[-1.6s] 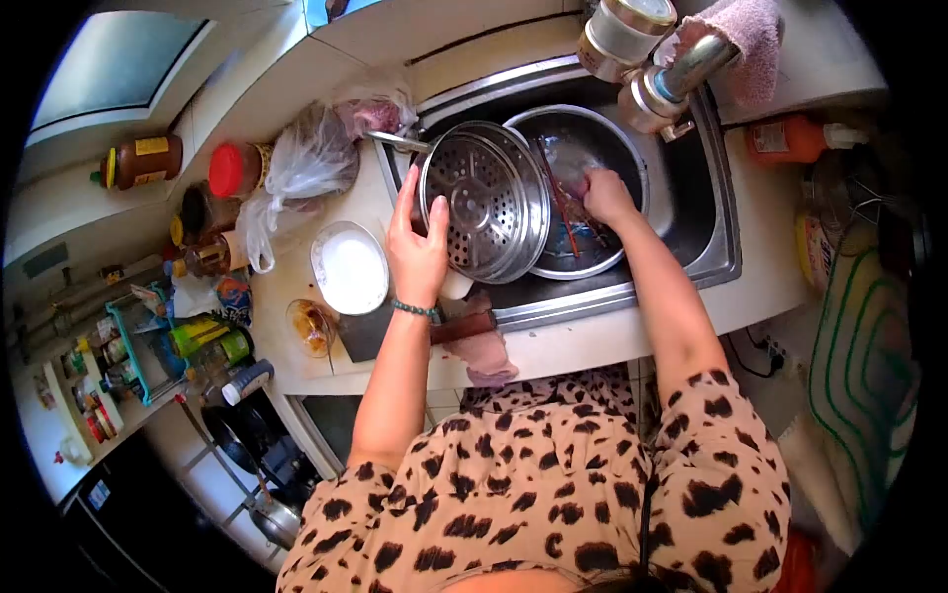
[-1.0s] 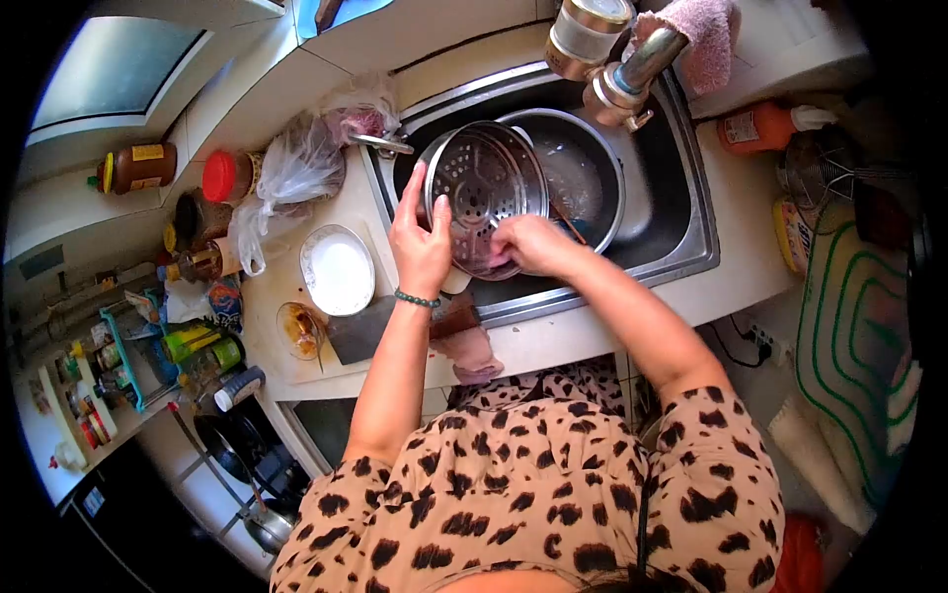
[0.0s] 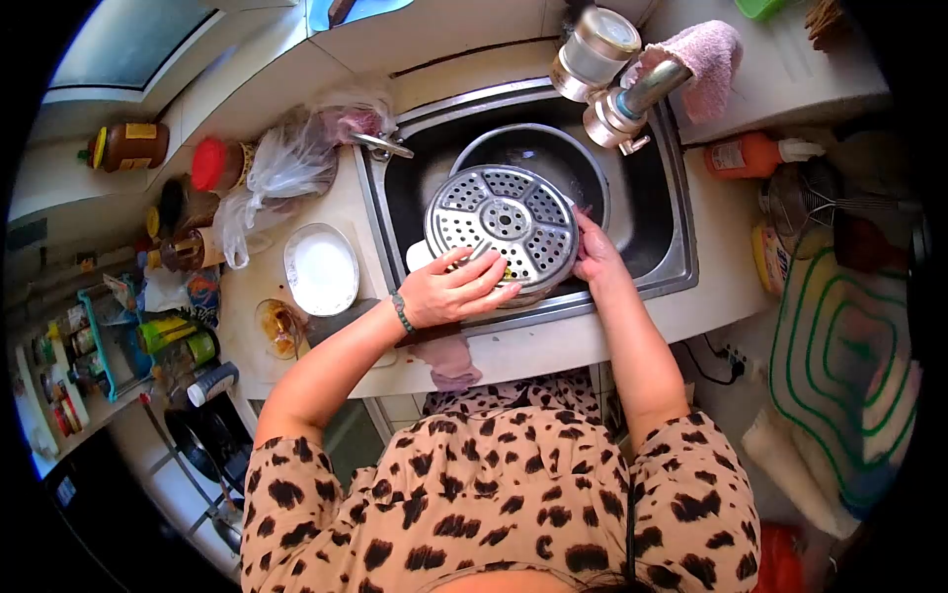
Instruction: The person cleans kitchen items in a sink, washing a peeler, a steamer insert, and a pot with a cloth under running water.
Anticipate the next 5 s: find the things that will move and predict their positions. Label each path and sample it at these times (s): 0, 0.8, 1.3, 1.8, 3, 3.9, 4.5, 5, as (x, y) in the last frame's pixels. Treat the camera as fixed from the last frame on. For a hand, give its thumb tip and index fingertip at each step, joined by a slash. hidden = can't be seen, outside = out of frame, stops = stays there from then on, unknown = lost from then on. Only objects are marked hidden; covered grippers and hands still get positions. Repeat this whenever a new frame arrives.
perforated steel steamer insert: (502, 230) (461, 208) (476, 193) (453, 208) (483, 216) (498, 214) (494, 212) (504, 210)
small pink dishcloth: hidden (559, 180) (480, 220) (566, 183) (505, 182) (484, 253) (503, 260) (460, 259)
left hand: (484, 289)/(514, 286) (384, 223)/(403, 213) (408, 208)/(423, 202) (378, 222)/(393, 214) (408, 216)/(434, 210) (408, 214)/(434, 211) (409, 211)/(437, 206) (416, 212)/(444, 212)
right hand: (572, 205)/(552, 207) (553, 189)/(565, 176) (496, 230)/(492, 205) (564, 187)/(563, 181) (517, 194)/(508, 186) (512, 267)/(505, 262) (518, 275)/(508, 267) (474, 267)/(469, 260)

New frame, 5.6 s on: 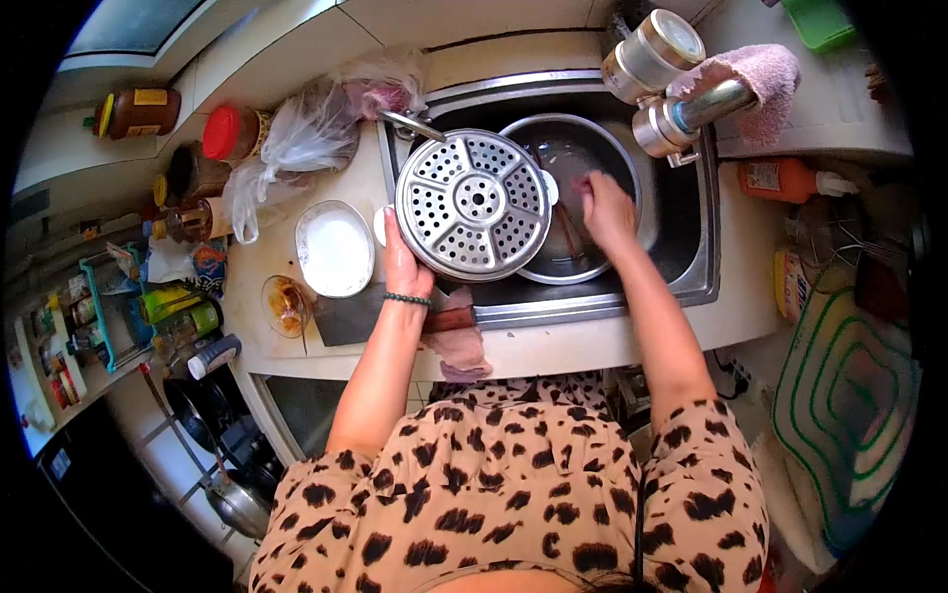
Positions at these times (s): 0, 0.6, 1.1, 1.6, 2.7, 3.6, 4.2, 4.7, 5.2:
perforated steel steamer insert: (472, 203) (500, 200) (519, 219) (505, 216) (530, 225) (515, 242) (523, 249) (528, 228) (485, 203)
small pink dishcloth: (584, 187) (507, 200) (555, 173) (564, 178) (623, 211) (581, 193) (601, 245) (587, 167) (583, 193)
left hand: (389, 209)/(417, 198) (419, 200)/(441, 197) (443, 204)/(461, 203) (418, 209)/(445, 202) (540, 291)/(506, 266) (506, 275)/(470, 269) (462, 295)/(444, 290) (510, 232)/(492, 232) (466, 195)/(466, 222)
right hand: (587, 193)/(587, 182) (529, 208)/(522, 200) (556, 179)/(552, 173) (573, 183)/(571, 179) (624, 211)/(627, 200) (569, 213)/(557, 163) (608, 208)/(600, 200) (588, 174)/(581, 164) (578, 202)/(581, 184)

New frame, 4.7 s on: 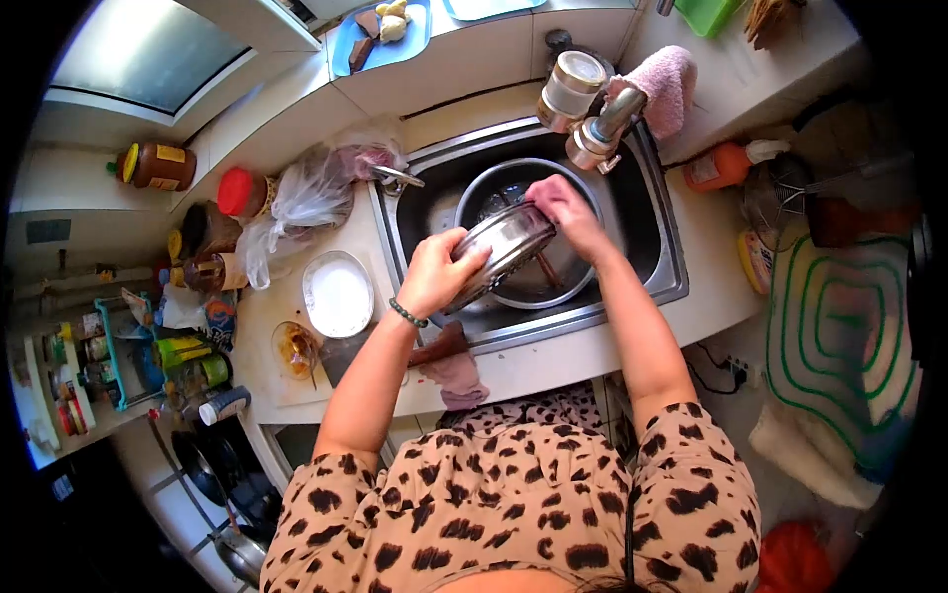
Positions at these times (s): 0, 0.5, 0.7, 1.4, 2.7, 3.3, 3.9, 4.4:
perforated steel steamer insert: (499, 252) (459, 231) (481, 225) (495, 237) (419, 249) (421, 249) (493, 251) (497, 233)
small pink dishcloth: (544, 196) (553, 226) (532, 209) (516, 196) hidden hidden hidden hidden
teal Y-shaped peeler: hidden (509, 199) (509, 199) hidden (514, 198) (535, 201) (552, 230) (523, 229)
left hand: (482, 251)/(468, 257) (444, 228)/(447, 252) (464, 217)/(467, 238) (480, 247)/(478, 267) (396, 249)/(400, 277) (412, 239)/(430, 246) (447, 234)/(463, 238) (490, 243)/(500, 235)
right hand: (545, 201)/(538, 194) (549, 235)/(550, 219) (526, 224)/(535, 208) (520, 200)/(525, 190) (524, 200)/(523, 199) (538, 191)/(536, 191) (580, 215)/(573, 221) (552, 219)/(552, 222)

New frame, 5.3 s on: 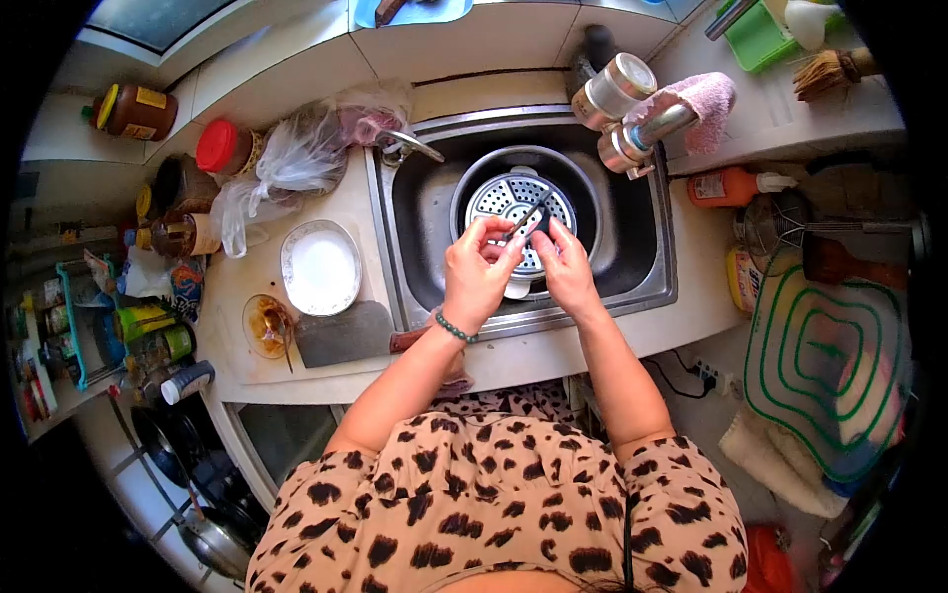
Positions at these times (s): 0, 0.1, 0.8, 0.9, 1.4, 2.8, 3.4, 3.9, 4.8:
teal Y-shaped peeler: (533, 221) (533, 223) (512, 236) (511, 239) (514, 233) (479, 244) (476, 250) (496, 271) (503, 253)
left hand: (517, 239)/(514, 235) (517, 245)/(515, 236) (504, 240)/(502, 238) (503, 239)/(503, 240) (509, 239)/(512, 226) (489, 251)/(508, 246) (463, 248)/(483, 237) (493, 283)/(481, 259) (494, 279)/(500, 251)
right hand: (528, 238)/(529, 234) (535, 233)/(531, 231) (526, 250)/(526, 240) (526, 252)/(526, 242) (527, 249)/(525, 231) (504, 268)/(497, 249) (541, 232)/(544, 218) (509, 258)/(495, 244) (526, 258)/(513, 241)

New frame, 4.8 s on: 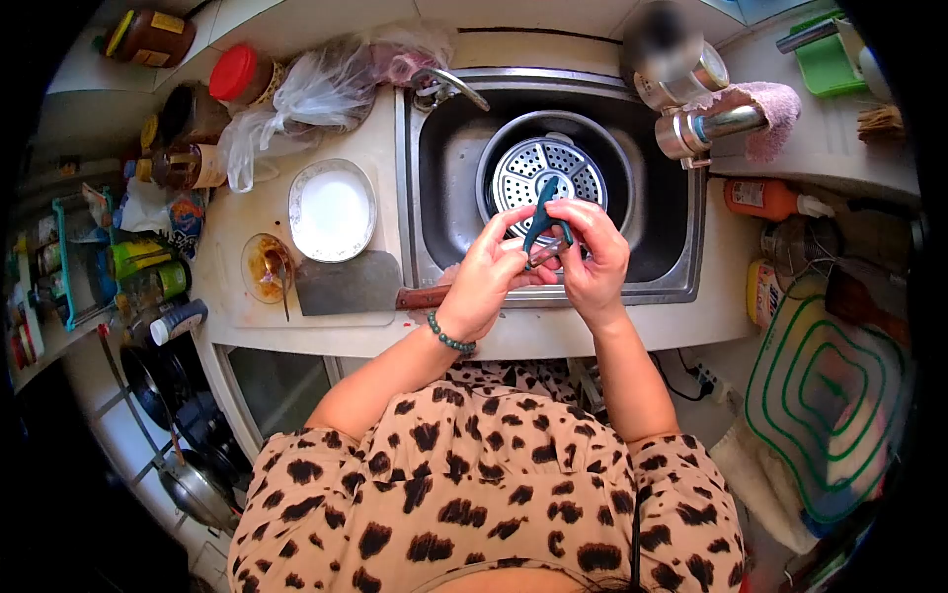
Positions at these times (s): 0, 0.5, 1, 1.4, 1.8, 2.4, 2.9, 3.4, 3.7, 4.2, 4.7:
teal Y-shaped peeler: (542, 221) (538, 226) (540, 236) (543, 236) (545, 248) (539, 259) (526, 227) (532, 243) stops
left hand: (528, 248)/(536, 218) (527, 255)/(540, 258) (522, 238)/(543, 250) (538, 254)/(540, 273) (516, 223)/(518, 218) (527, 259)/(547, 236) (526, 240)/(505, 250) (538, 257)/(535, 243) (533, 250)/(530, 258) (529, 237)/(532, 249) (533, 245)/(535, 232)
right hand: (565, 231)/(557, 210) (560, 246)/(547, 223) (563, 242)/(558, 218) (566, 249)/(555, 226) (568, 248)/(558, 228) (554, 255)/(542, 234) (573, 227)/(556, 225) (562, 236)/(554, 233) stops

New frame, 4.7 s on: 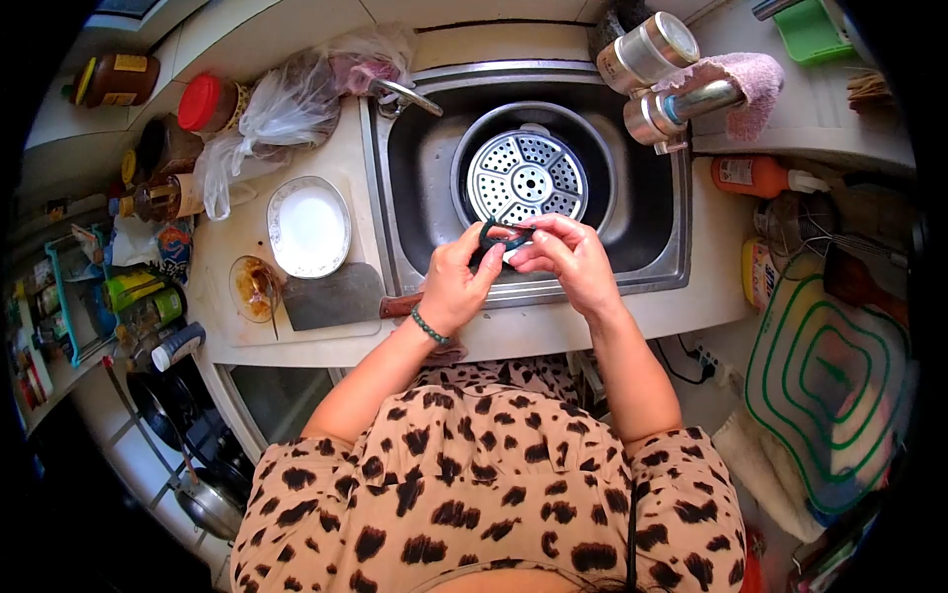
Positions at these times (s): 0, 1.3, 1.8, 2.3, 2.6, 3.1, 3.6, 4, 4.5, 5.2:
teal Y-shaped peeler: (499, 240) (482, 262) (486, 268) (489, 267) (489, 269) (486, 271) (502, 272) (483, 266) (523, 230) (591, 181)
left hand: (502, 249)/(503, 235) (489, 249)/(494, 265) (498, 257)/(496, 268) (499, 252)/(484, 274) (504, 261)/(474, 275) (498, 253)/(486, 281) (504, 255)/(501, 281) (482, 246)/(502, 261) (525, 194)/(532, 193) (584, 138)/(601, 147)
right hand: (535, 233)/(524, 232) (522, 260)/(513, 263) (524, 278)/(520, 274) (519, 274)/(520, 266) (520, 280)/(530, 265) (524, 275)/(539, 262) (518, 244)/(515, 240) (530, 228)/(528, 229) (653, 149)/(644, 144) (663, 74)/(644, 74)

